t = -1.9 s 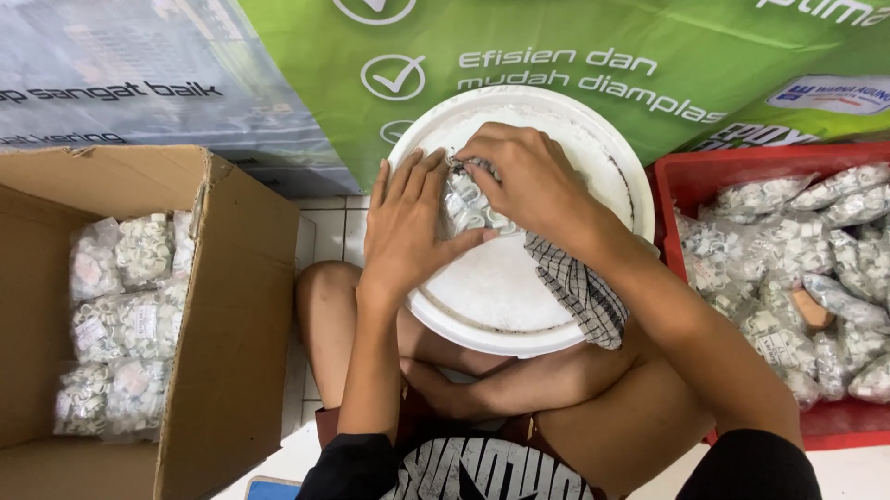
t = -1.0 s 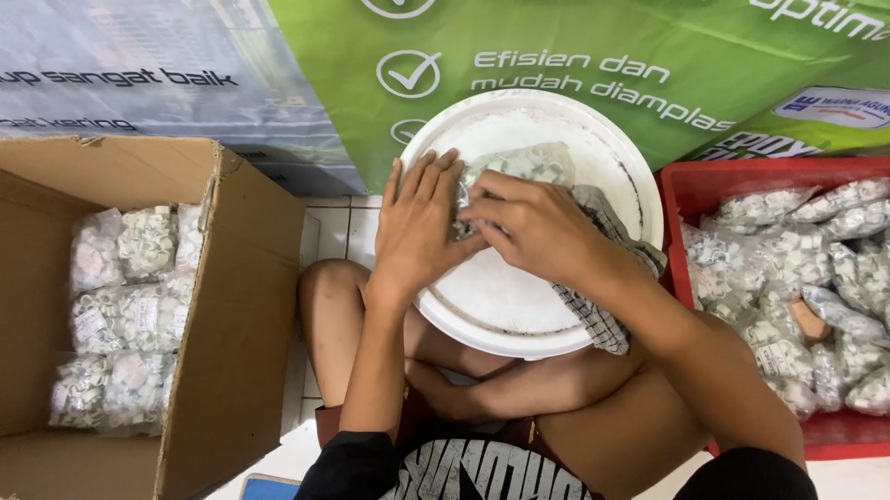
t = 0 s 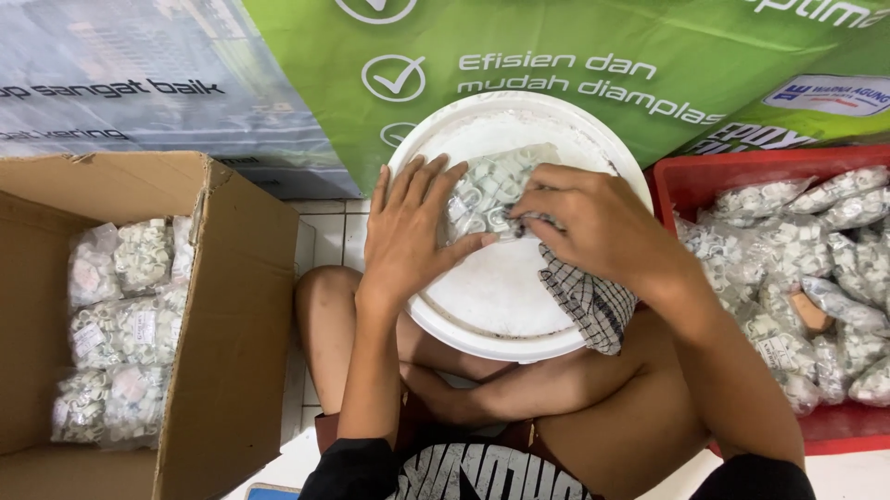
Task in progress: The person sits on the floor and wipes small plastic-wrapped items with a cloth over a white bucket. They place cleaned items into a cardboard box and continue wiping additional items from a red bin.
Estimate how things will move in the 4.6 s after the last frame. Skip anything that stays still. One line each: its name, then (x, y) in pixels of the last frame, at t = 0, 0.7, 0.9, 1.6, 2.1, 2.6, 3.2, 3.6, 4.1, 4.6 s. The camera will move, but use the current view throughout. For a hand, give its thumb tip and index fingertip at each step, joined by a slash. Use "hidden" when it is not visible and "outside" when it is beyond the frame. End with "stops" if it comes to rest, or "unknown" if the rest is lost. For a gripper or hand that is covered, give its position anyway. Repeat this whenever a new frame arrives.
checkered cloth: (584, 292) (589, 288) (587, 296) (585, 287) (590, 279) (588, 285) (595, 277) (588, 268) (591, 264) (595, 265)
right hand: (526, 218)/(515, 217) (536, 219)/(524, 212) (511, 215)/(504, 208) (515, 192)/(511, 187) (528, 192)/(518, 183) (510, 190)/(502, 184) (542, 191)/(535, 189) (509, 165)/(504, 162) (527, 157)/(525, 152) (551, 165)/(546, 163)

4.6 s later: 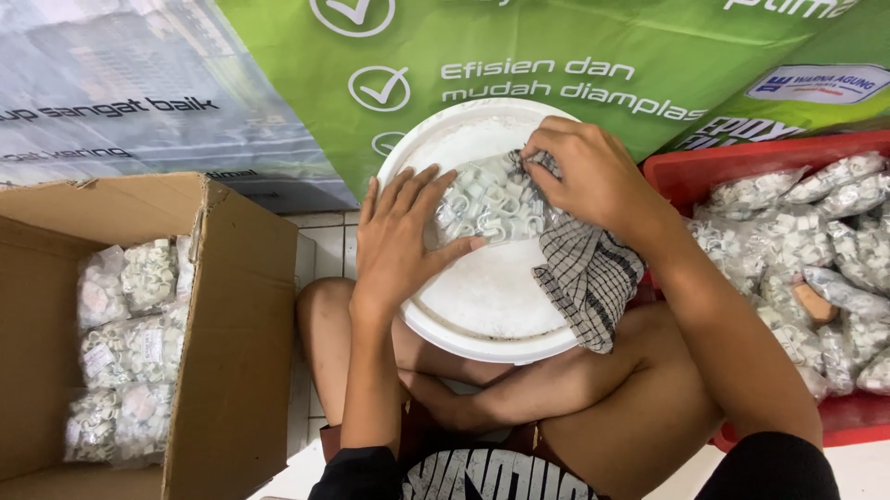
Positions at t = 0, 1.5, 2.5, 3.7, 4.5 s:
checkered cloth: (584, 264) (583, 286) (583, 304) (599, 215) (591, 207)
right hand: (535, 168)/(531, 166) (547, 205)/(534, 195) (550, 225)/(528, 215) (559, 244)/(508, 212) (532, 228)/(496, 198)

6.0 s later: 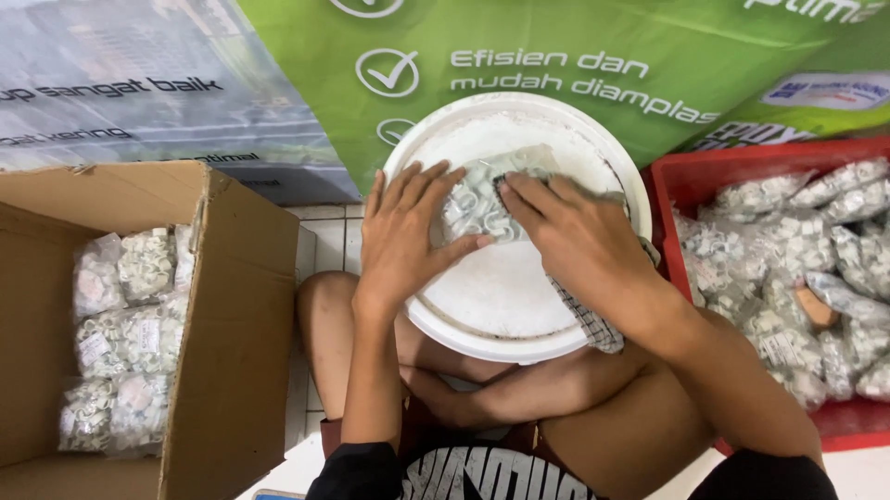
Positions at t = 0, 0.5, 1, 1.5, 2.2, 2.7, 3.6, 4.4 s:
checkered cloth: (591, 317) (587, 297) (586, 289) (585, 296) (589, 308) (625, 245) (634, 243) (611, 243)
right hand: (545, 217)/(509, 197) (541, 186)/(507, 178) (534, 173)/(500, 164) (535, 188)/(501, 174) (517, 190)/(490, 188) (515, 199)/(492, 195) (546, 231)/(515, 209) (518, 237)/(504, 232)

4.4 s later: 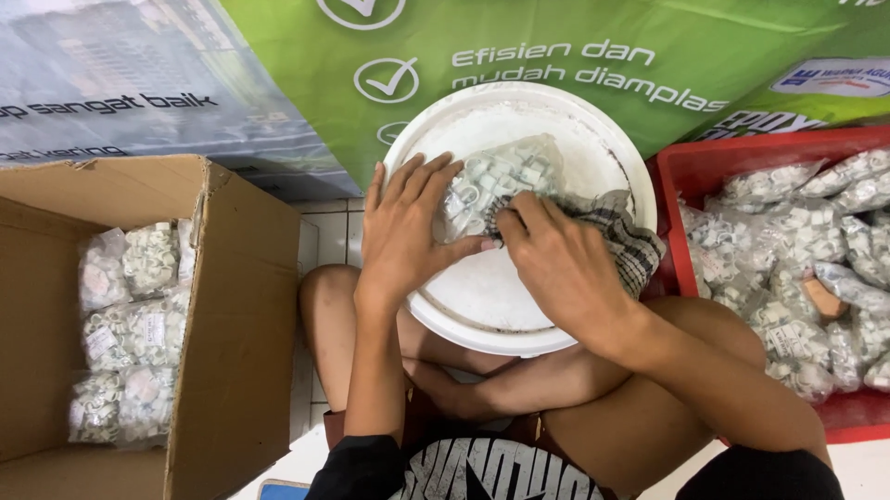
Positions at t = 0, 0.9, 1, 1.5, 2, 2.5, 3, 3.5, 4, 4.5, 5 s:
checkered cloth: (615, 236) (604, 226) (589, 220) (613, 232) (618, 237) (592, 274) (576, 244) stops
clear bag of white clips: (498, 183) (494, 173) (498, 166) (482, 184) (469, 204) (498, 201) (507, 207) (498, 209) (446, 224) (197, 308) outside
left hand: (489, 249)/(460, 166) (486, 247)/(460, 165) (479, 248)/(458, 167) (487, 242)/(456, 165) (491, 244)/(453, 168) (495, 246)/(457, 169) (490, 234)/(461, 167) (470, 181)/(429, 178) (433, 188)/(420, 189) (248, 219)/(268, 224) outside
right hand: (520, 231)/(506, 225) (491, 215)/(480, 212) (485, 220)/(466, 217) (505, 211)/(477, 194) (488, 212)/(470, 174) (578, 160)/(546, 155) (570, 112)/(564, 82) (524, 151)/(558, 158) (494, 137)/(527, 122) (297, 174)/(334, 143) outside

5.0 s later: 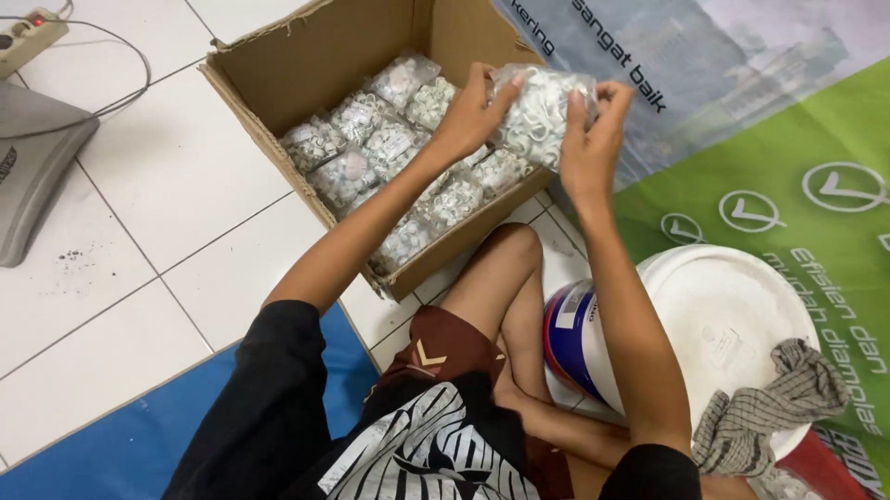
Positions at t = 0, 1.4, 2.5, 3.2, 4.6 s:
clear bag of white clips: (540, 115) (404, 131) (393, 127) (389, 144) (389, 144)
left hand: (521, 79)/(505, 81) (387, 124)/(377, 136) (379, 125)/(358, 129) (513, 136)/(529, 99) outside
right hand: (577, 92)/(591, 94) (409, 107)/(411, 105) (396, 108)/(404, 95) (523, 123)/(531, 87) outside

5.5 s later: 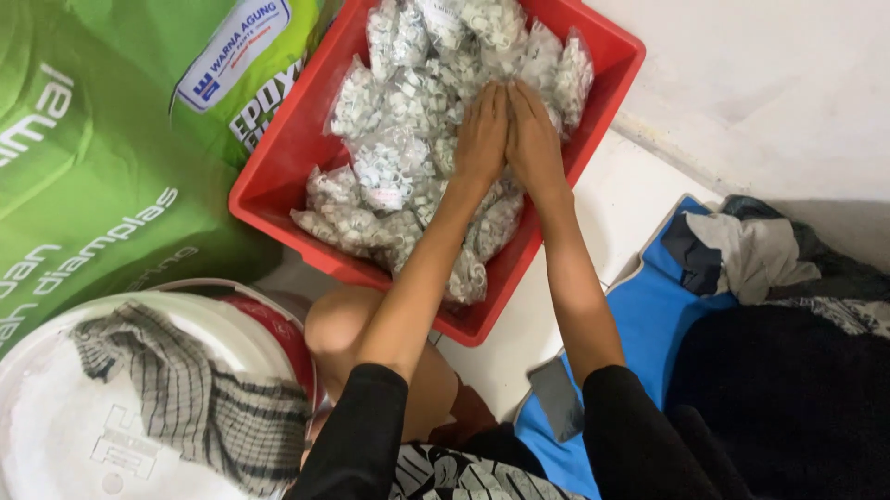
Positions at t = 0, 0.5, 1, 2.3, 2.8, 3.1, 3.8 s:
checkered cloth: (195, 396) (195, 396) (195, 396) (195, 396) (212, 411) (202, 428) outside
clear bag of white clips: hidden outside (426, 17) outside outside outside outside
left hand: (507, 120)/(504, 83) (472, 19)/(468, 19) (417, 3)/outside outside outside outside outside
right hand: (515, 114)/(509, 83) outside outside/(445, 13) outside/(13, 491) (72, 386)/(28, 350) (62, 401)/(24, 379) outside

